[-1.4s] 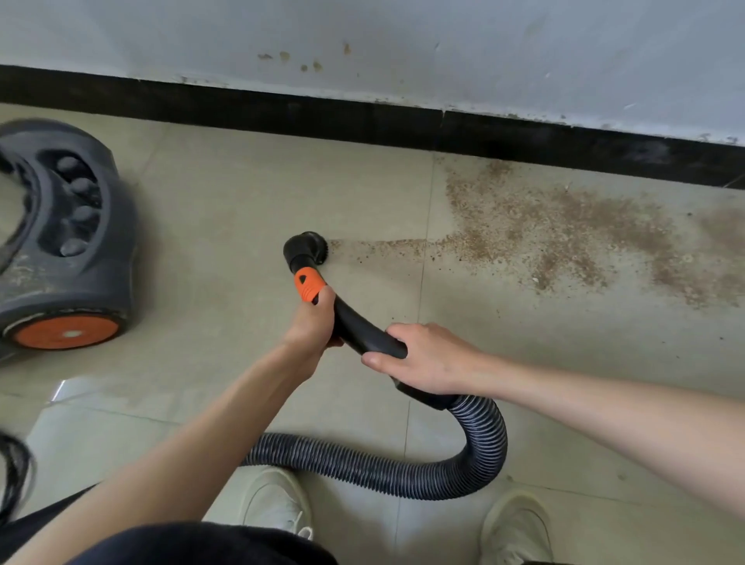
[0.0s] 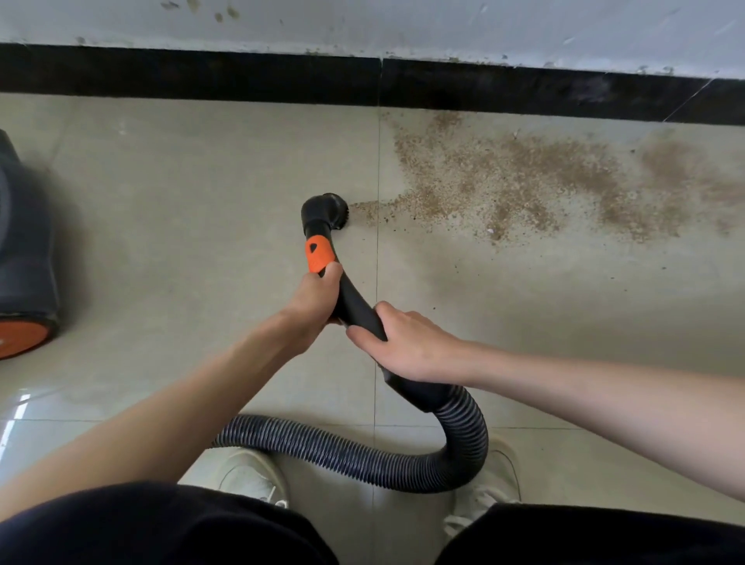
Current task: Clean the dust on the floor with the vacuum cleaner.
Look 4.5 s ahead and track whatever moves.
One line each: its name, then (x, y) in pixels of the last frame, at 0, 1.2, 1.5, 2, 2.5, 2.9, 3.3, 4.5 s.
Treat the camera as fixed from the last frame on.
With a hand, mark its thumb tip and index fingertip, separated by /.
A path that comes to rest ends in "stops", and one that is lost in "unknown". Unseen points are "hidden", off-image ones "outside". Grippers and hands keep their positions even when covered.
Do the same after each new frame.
black and orange vacuum wand with brush nozzle and hose: (359, 312) (415, 224) (399, 208) (440, 201) (507, 208) (443, 202) (383, 210) (489, 204)
left hand: (337, 267)/(346, 283) (397, 187)/(400, 204) (376, 159)/(377, 171) (416, 153)/(418, 167) (498, 153)/(497, 171) (437, 145)/(434, 163) (362, 162)/(361, 179) (474, 148)/(468, 169)
right hand: (344, 326)/(371, 333) (402, 229)/(423, 247) (397, 221)/(416, 233) (448, 214)/(460, 222) (509, 217)/(511, 229) (443, 212)/(449, 228) (392, 223)/(404, 235) (495, 213)/(500, 231)

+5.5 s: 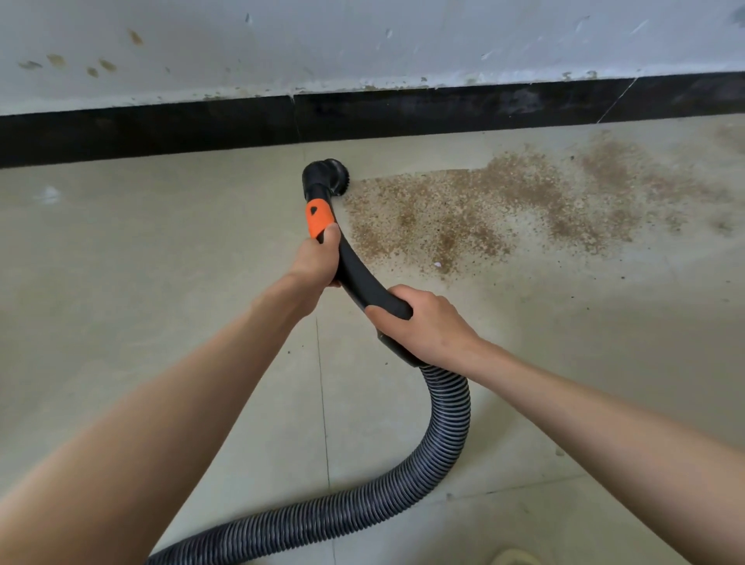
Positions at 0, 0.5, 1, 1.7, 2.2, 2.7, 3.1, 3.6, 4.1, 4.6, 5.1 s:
black and orange vacuum wand with brush nozzle and hose: (360, 283) (502, 273) (450, 263) (376, 308) (493, 292) (501, 276) (390, 294) (383, 348) (484, 313) (523, 296) (392, 314)
left hand: (333, 223)/(336, 245) (482, 206)/(485, 234) (433, 199)/(430, 223) (346, 247)/(348, 271) (472, 224)/(470, 253) (489, 211)/(484, 237) (366, 233)/(367, 252) (351, 281)/(354, 300) (459, 249)/(456, 269) (507, 234)/(503, 253) (372, 249)/(367, 267)
right hand: (366, 304)/(383, 316) (506, 288)/(507, 300) (453, 280)/(459, 297) (383, 333)/(400, 349) (499, 309)/(502, 327) (506, 293)/(508, 310) (395, 315)/(408, 329) (393, 379)/(412, 392) (498, 337)/(503, 357) (536, 316)/(538, 335) (401, 344)/(412, 352)

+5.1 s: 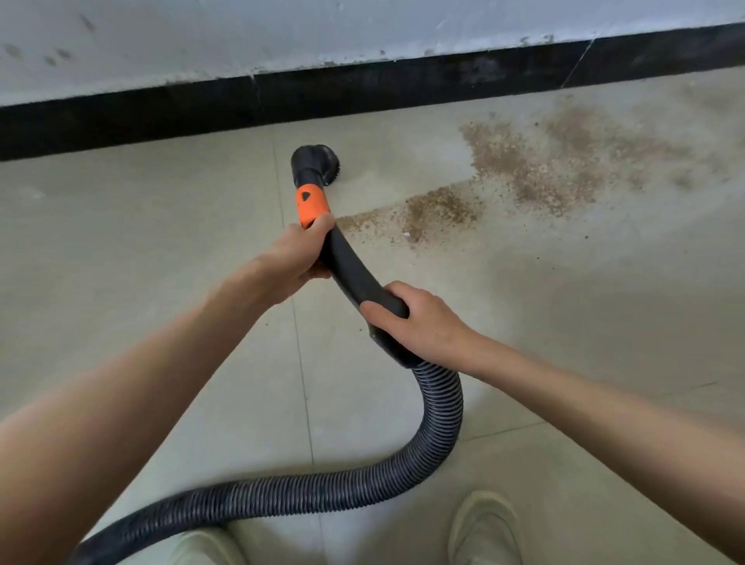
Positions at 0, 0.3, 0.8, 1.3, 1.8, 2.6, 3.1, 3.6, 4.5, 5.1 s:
black and orange vacuum wand with brush nozzle and hose: (354, 277) (289, 281) (328, 351) (351, 335) (289, 333) (354, 403) (388, 456) (388, 406) (351, 336) (378, 350)
left hand: (333, 218)/(331, 237) (266, 231)/(269, 254) (284, 287)/(282, 300) (307, 288)/(311, 302) (232, 301)/(235, 313) (314, 340)/(330, 349) (366, 372)/(376, 387) (358, 329)/(367, 342) (312, 264)/(324, 267) (331, 264)/(353, 282)
right hand: (359, 301)/(373, 311) (280, 306)/(310, 292) (320, 381)/(351, 379) (336, 349)/(368, 367) (272, 346)/(306, 353) (341, 434)/(373, 421) (361, 495)/(392, 496) (366, 435)/(392, 440) (356, 381)/(377, 370) (381, 394)/(399, 387)

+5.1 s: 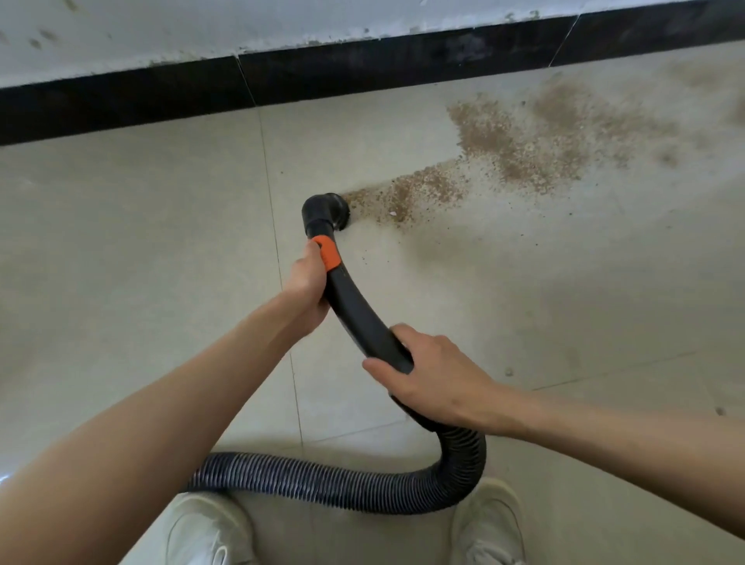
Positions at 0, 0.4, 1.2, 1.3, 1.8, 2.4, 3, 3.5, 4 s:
black and orange vacuum wand with brush nozzle and hose: (361, 320) (360, 307) (395, 383) (399, 380) (403, 317) (403, 313) (435, 375) (420, 280) (443, 323)
left hand: (316, 239)/(337, 257) (317, 228)/(333, 257) (339, 297)/(365, 321) (342, 297)/(367, 318) (351, 246)/(367, 266) (355, 239)/(372, 260) (375, 292)/(395, 313) (375, 214)/(388, 239) (396, 245)/(412, 268)
right hand: (360, 358)/(380, 353) (359, 340)/(386, 342) (400, 426)/(422, 413) (404, 424)/(426, 412) (407, 348)/(436, 352) (407, 339)/(434, 344) (443, 406)/(476, 422) (423, 299)/(462, 315) (446, 357)/(465, 351)

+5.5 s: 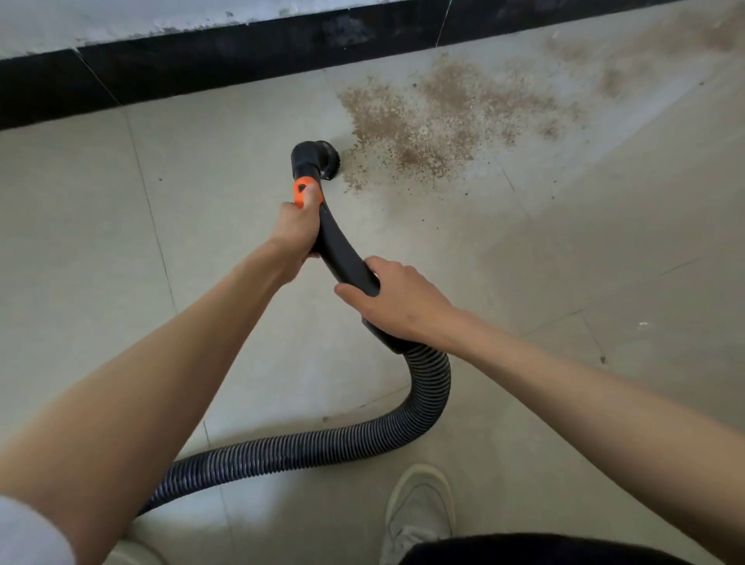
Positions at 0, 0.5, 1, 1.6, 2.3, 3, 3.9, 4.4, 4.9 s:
black and orange vacuum wand with brush nozzle and hose: (342, 259) (364, 338) (382, 368) (407, 329) (379, 201) (357, 164) (455, 141) (382, 155) (373, 180)
left hand: (315, 182)/(320, 209) (348, 262)/(335, 273) (354, 283)/(344, 300) (376, 254)/(374, 277) (353, 157)/(346, 175) (327, 103)/(314, 127) (444, 78)/(416, 94) (360, 100)/(347, 118) (336, 133)/(328, 152)
right hand: (335, 282)/(359, 286) (355, 366)/(373, 368) (372, 401)/(392, 403) (402, 356)/(420, 355) (374, 212)/(406, 221) (357, 188)/(371, 176) (456, 161)/(468, 149) (392, 179)/(401, 167) (398, 209)/(407, 191)

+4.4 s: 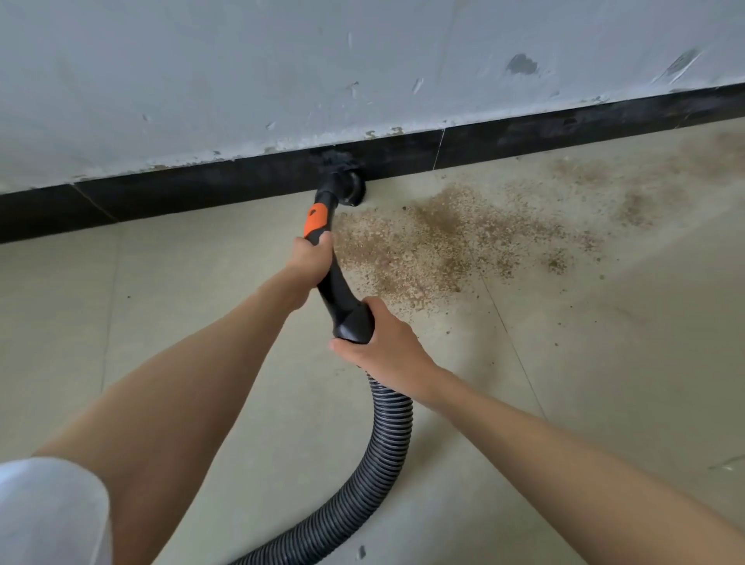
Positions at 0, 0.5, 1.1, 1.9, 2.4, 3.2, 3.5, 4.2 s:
black and orange vacuum wand with brush nozzle and hose: (339, 297) (320, 329) (452, 293) (327, 330) (392, 336) (418, 303) (334, 335) (396, 368)
left hand: (325, 236)/(317, 247) (291, 272)/(289, 284) (429, 225)/(402, 236) (297, 260)/(285, 273) (367, 263)/(358, 275) (402, 234)/(388, 252) (308, 266)/(302, 280) (367, 289)/(361, 304)
right hand: (329, 340)/(350, 319) (326, 381)/(348, 352) (447, 326)/(462, 315) (322, 375)/(343, 355) (386, 378)/(404, 361) (413, 341)/(433, 333) (330, 387)/(354, 366) (392, 426)/(416, 408)

